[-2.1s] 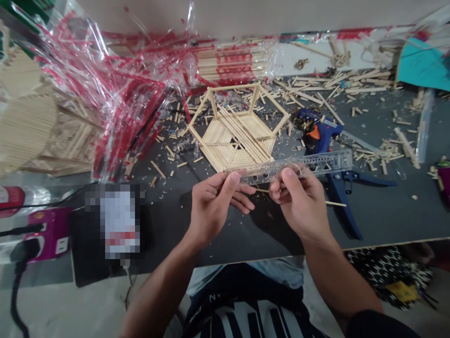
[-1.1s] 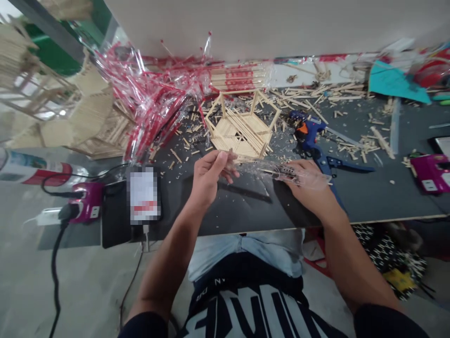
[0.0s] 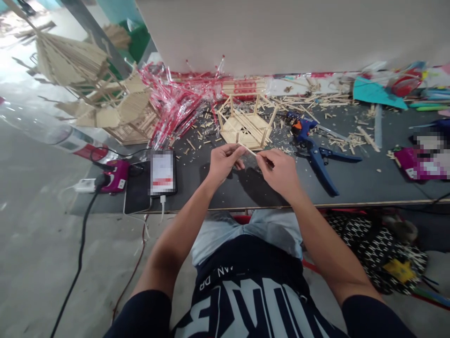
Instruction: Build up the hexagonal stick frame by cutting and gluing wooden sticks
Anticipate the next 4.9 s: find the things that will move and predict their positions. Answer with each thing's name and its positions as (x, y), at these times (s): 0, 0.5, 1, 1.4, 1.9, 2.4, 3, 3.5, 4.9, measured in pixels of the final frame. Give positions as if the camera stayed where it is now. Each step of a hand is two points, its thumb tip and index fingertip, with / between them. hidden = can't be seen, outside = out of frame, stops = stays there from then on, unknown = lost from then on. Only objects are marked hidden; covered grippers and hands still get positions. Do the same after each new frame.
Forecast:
left hand: (248, 147)/(246, 153) (247, 144)/(244, 153) (248, 146)/(245, 154) (248, 146)/(245, 155) (247, 145)/(243, 154) (242, 141)/(240, 150) (241, 140)/(240, 150) (242, 139)/(240, 150) (233, 156)/(228, 149)

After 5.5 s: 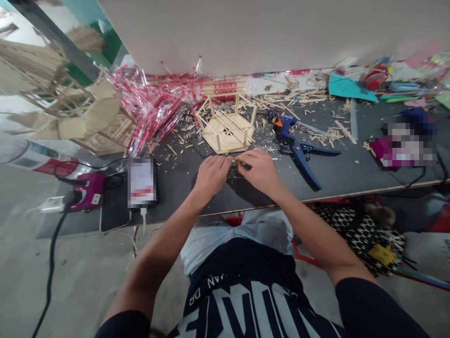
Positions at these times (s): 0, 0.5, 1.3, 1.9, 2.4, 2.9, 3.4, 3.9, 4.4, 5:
long wooden stick: (243, 161) (243, 162) (251, 163) (255, 159) (249, 151) (248, 145) (248, 146) (248, 145) (251, 143) (252, 142)
blue cutting pliers: (304, 158) (304, 158) (304, 158) (307, 163) (312, 165) (272, 172) (251, 170) (248, 171) (250, 175) (248, 175)
right hand: (238, 162)/(232, 165) (238, 162)/(232, 165) (250, 159)/(246, 156) (299, 180)/(314, 148) (314, 175)/(313, 161) (280, 180)/(272, 176) (255, 177)/(250, 180) (252, 180)/(246, 175) (251, 188)/(250, 172) (252, 193)/(251, 171)

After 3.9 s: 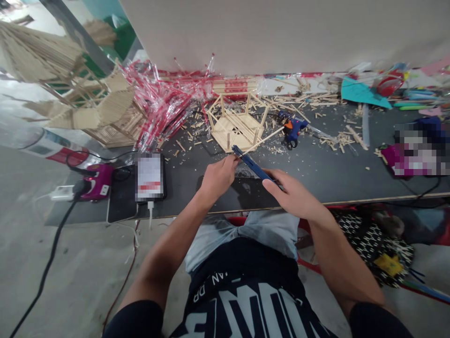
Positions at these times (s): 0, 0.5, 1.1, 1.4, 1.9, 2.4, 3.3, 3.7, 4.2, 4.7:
long wooden stick: (259, 144) (261, 141) (264, 141) (264, 142) (260, 146) (261, 143) (259, 141) (261, 138) (276, 154) (276, 154)
short wooden stick piece: hidden hidden hidden hidden hidden hidden hidden hidden (237, 158) (238, 135)
blue cutting pliers: (258, 170) (259, 174) (257, 174) (256, 174) (254, 175) (256, 172) (254, 167) (252, 166) (259, 171) (258, 183)
left hand: (235, 162)/(235, 163) (238, 162)/(236, 164) (239, 164)/(239, 164) (239, 163)/(239, 162) (237, 163)/(239, 160) (234, 161)/(239, 159) (233, 159)/(236, 159) (232, 158)/(234, 158) (233, 160)/(235, 159) (229, 141)/(241, 140)
right hand: (261, 180)/(255, 175) (260, 188)/(258, 172) (261, 192)/(260, 170) (259, 192)/(259, 169) (254, 193)/(259, 169) (259, 188)/(258, 168) (256, 174)/(262, 189) (254, 171)/(260, 187) (262, 177)/(271, 186) (259, 192)/(271, 171)

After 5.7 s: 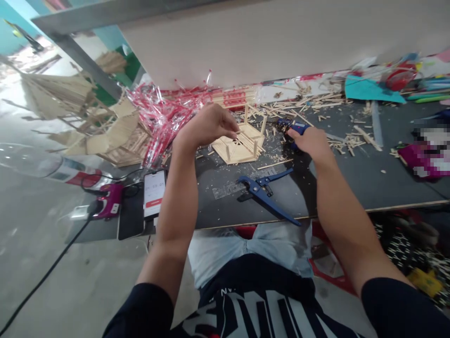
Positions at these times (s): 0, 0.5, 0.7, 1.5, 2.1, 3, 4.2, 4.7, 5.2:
short wooden stick piece: (239, 133) (239, 124) (244, 127) (247, 133) (248, 133) (239, 107) (241, 108) (241, 107) (250, 116)
blue hot glue gun: (295, 128) (317, 99) (308, 101) (287, 113) (287, 114) (291, 110) (291, 110) (294, 107) (313, 109)
left hand: (236, 136)/(234, 132) (238, 129)/(237, 125) (243, 135)/(243, 128) (245, 138)/(244, 135) (245, 139)/(244, 136) (243, 106)/(242, 108) (244, 108)/(240, 114) (245, 108)/(242, 115) (250, 124)/(248, 121)
right hand: (286, 131)/(296, 137) (312, 104)/(304, 107) (294, 112)/(297, 108) (278, 128)/(282, 121) (280, 129)/(282, 121) (277, 125)/(283, 119) (277, 124)/(282, 117) (276, 123)/(281, 114) (294, 116)/(307, 122)

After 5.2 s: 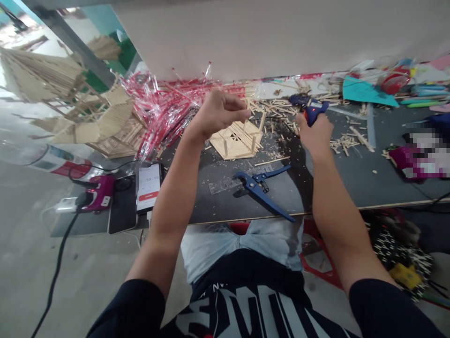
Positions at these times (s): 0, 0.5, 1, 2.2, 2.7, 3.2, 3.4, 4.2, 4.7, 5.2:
short wooden stick piece: (250, 111) (252, 124) (253, 131) (252, 135) stops
blue hot glue gun: (311, 108) (301, 121) (302, 126) stops
left hand: (249, 119)/(247, 116) (241, 132)/(251, 117) (242, 137)/(245, 133) (247, 138)/(246, 139) (247, 142)/(250, 138) (245, 143)/(246, 141) stops
right hand: (292, 114)/(304, 121) (289, 123)/(305, 120) (257, 143)/(256, 133) (249, 144)/(255, 145) stops

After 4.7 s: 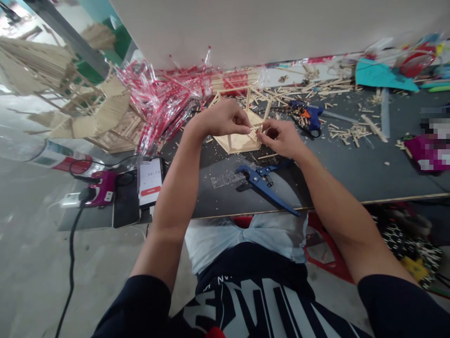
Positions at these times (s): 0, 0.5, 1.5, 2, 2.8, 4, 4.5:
left hand: (249, 133)/(248, 133) (249, 132)/(247, 132) (259, 132)/(249, 134) (256, 131)/(252, 136) stops
right hand: (255, 137)/(261, 137) (253, 137)/(261, 137) (253, 134)/(258, 130) (254, 134)/(257, 130) (254, 134)/(257, 130) (256, 130)/(256, 128) (258, 128)/(260, 127)

